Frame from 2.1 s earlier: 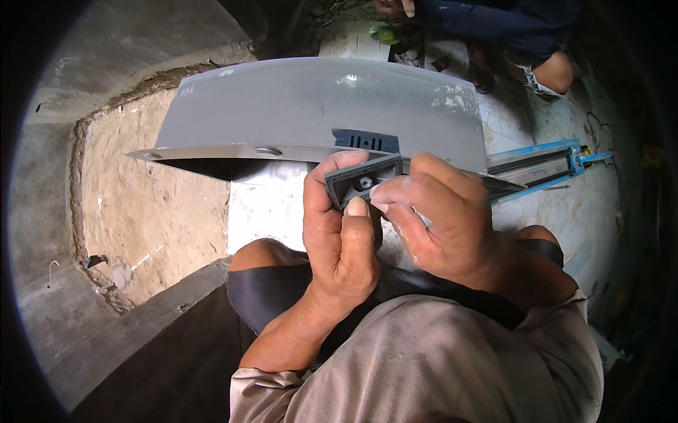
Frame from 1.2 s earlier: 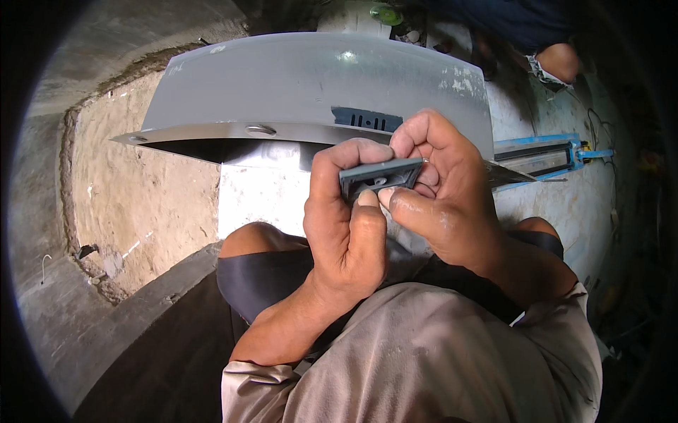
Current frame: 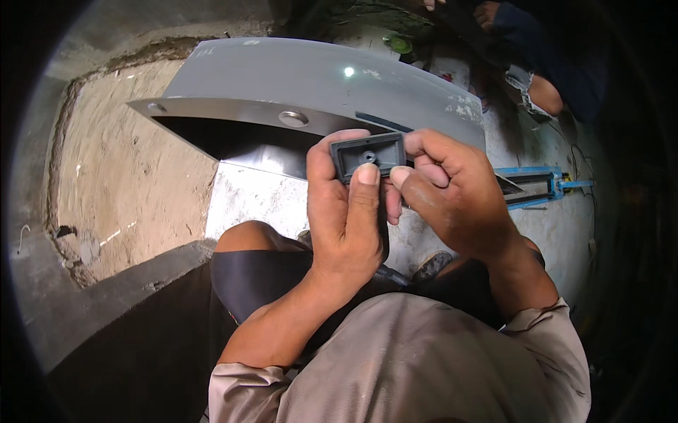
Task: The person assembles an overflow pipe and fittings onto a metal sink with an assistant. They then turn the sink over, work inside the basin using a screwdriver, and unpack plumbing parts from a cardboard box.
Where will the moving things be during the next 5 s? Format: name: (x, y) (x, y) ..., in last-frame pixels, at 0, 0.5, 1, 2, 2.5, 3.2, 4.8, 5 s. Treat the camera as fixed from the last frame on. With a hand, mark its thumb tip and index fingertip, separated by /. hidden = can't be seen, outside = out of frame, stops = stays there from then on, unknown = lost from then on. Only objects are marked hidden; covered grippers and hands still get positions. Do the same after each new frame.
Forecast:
gray overflow hose with rectangular fitting: (370, 161) (379, 159) (392, 164) (392, 167) (402, 169) (425, 171) (424, 170) (431, 166)
small metal screw: hidden hidden hidden (449, 170) (461, 176) (448, 188) hidden hidden
left hand: (371, 163)/(365, 135) (383, 171)/(371, 137) (387, 164)/(385, 150) (398, 176)/(386, 141) (413, 181)/(402, 143) (440, 182)/(421, 125) (412, 150)/(426, 143) (424, 159)/(425, 148)
right hand: (402, 177)/(406, 174) (400, 172)/(408, 168) (433, 143)/(413, 147) (417, 172)/(417, 164) (426, 181)/(437, 176) (454, 175)/(453, 165) (449, 164)/(460, 155) (450, 162)/(460, 157)

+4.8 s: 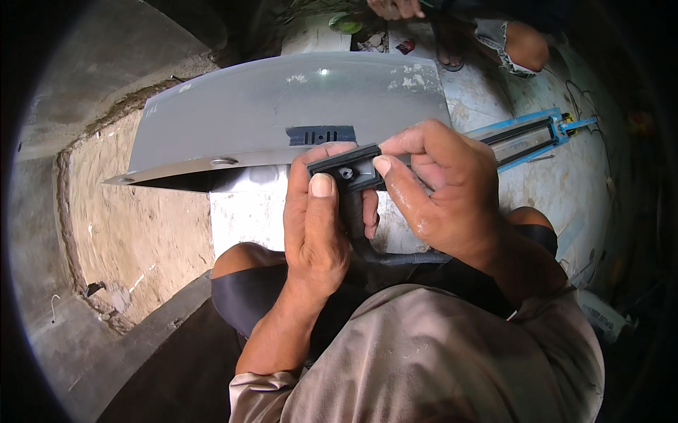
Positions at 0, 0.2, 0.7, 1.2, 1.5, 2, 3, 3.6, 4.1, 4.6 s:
gray overflow hose with rectangular fitting: (349, 182) (356, 175) (361, 183) (346, 179) (338, 178) (339, 174) (335, 183) (340, 172) (362, 42) (331, 75)
small metal screw: hidden hidden (424, 160) (428, 161) (419, 173) (410, 176) (402, 192) hidden hidden hidden
left hand: (320, 171)/(350, 147) (340, 173)/(350, 153) (343, 168)/(351, 159) (321, 179)/(339, 134) (309, 180)/(329, 136) (357, 182)/(336, 143) (352, 191)/(345, 171) (207, 35)/(249, 17) (171, 44)/(236, 41) (296, 122)/(297, 103)
right hand: (381, 164)/(390, 150) (381, 162)/(390, 154) (379, 170)/(383, 165) (385, 154)/(390, 156) (375, 181)/(381, 183) (372, 183)/(383, 185) (366, 199)/(383, 202) (386, 191)/(363, 186) (410, 58)/(396, 39) (361, 51)/(342, 41)

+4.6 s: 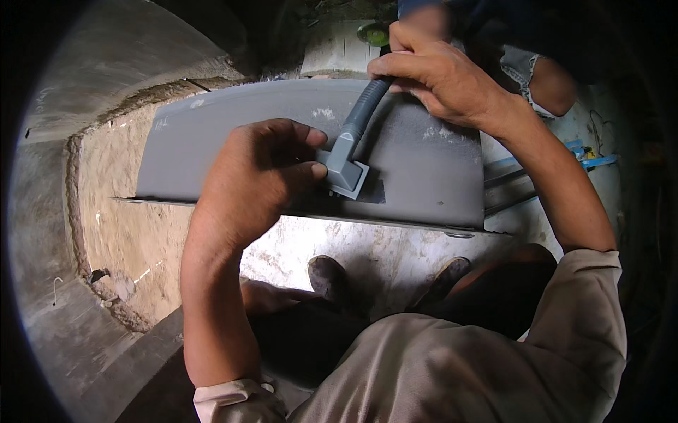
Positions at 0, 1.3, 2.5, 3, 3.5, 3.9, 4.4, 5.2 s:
gray overflow hose with rectangular fitting: (360, 114) (346, 119) (327, 90) (329, 87) (314, 100) (329, 101) (340, 111) (353, 113)
left hand: (318, 171)/(319, 145) (322, 186)/(317, 173) (296, 158)/(288, 147) (293, 165)/(285, 154) (286, 176)/(275, 164) (307, 177)/(293, 158) (321, 188)/(313, 166) (326, 191)/(320, 168)
right hand: (395, 84)/(375, 71) (469, 131)/(466, 127) (654, 239)/(655, 238) (586, 143)/(588, 112) unknown

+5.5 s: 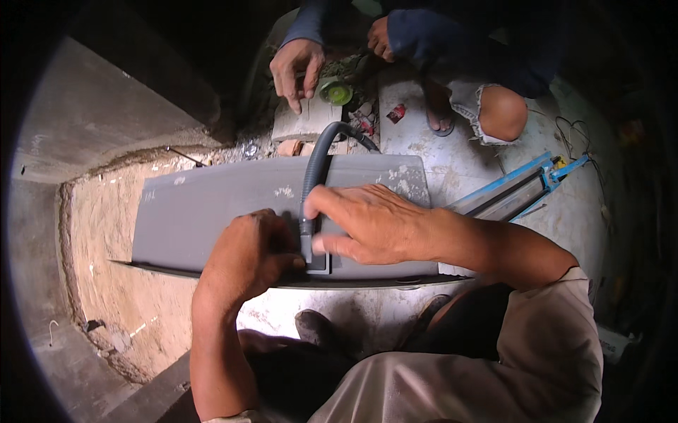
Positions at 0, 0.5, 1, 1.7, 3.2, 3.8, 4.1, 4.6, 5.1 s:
gray overflow hose with rectangular fitting: (315, 174) (314, 182) (313, 197) (322, 229) (306, 222) hidden hidden hidden hidden
stainless steel sink: (288, 217) (288, 217) (288, 217) (288, 217) (288, 217) (288, 217) (284, 216) (265, 216) (275, 228)
left hand: (293, 261)/(285, 245) (291, 254)/(286, 239) (294, 254)/(287, 238) (279, 256)/(295, 250) (308, 281)/(298, 266) (179, 289)/(156, 288) (191, 262)/(164, 267) (171, 245)/(167, 245) (153, 256)/(160, 261)
right hand: (330, 239)/(320, 218) (366, 212)/(371, 205) (358, 235)/(358, 233) (368, 293)/(382, 282) (567, 268)/(566, 256) (515, 243)/(510, 234) (489, 239)/(488, 225) (461, 224)/(460, 204) (492, 155)/(486, 143)

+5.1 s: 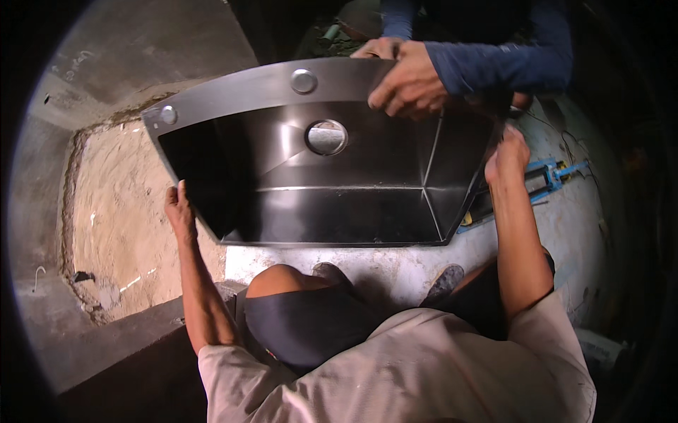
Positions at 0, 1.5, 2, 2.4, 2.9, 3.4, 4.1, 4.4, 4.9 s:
stainless steel sink: (323, 157) (326, 183) (319, 187) (343, 174) stops
green-handled screwdriver: hidden hidden hidden hidden (641, 192) (641, 192) (587, 171) (467, 170) (445, 179)
small metal screw: hidden hidden hidden (448, 139) (435, 154) (356, 143) hidden hidden hidden
left hand: (183, 178)/(186, 187) (187, 179)/(194, 200) (195, 182)/(195, 205) (314, 120)/(296, 125) (431, 152)/(441, 156) (374, 142)/(375, 141) (375, 126)/(372, 129) (375, 134)/(379, 133) (379, 123)/(385, 123)
right hand: (506, 126)/(501, 118) (456, 93)/(455, 90) (417, 129)/(416, 125) (439, 155)/(433, 154) (440, 153)/(440, 156) (595, 189)/(586, 165) (568, 180)/(562, 163) (465, 190)/(464, 179) (448, 190)/(450, 177)

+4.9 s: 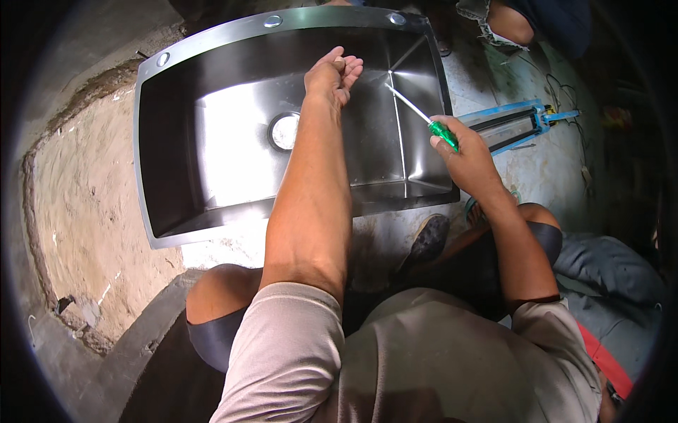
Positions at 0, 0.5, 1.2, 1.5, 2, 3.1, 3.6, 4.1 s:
green-handled screwdriver: (426, 119) (410, 133) (403, 135) (400, 138) (364, 134) (380, 149) (380, 150) (388, 150)
left hand: (339, 56)/(346, 55) (330, 40)/(354, 49) (338, 55)/(343, 52) (332, 59)/(336, 59) (320, 68)/(320, 72) (325, 96)/(331, 96) (308, 108)/(310, 112) (315, 120)/(317, 124)
right hand: (437, 138)/(438, 121) (423, 147)/(423, 132) (417, 150)/(418, 136) (417, 150)/(418, 140) (367, 147)/(369, 139) (378, 138)/(381, 136) (384, 147)/(386, 137) (397, 204)/(401, 187)

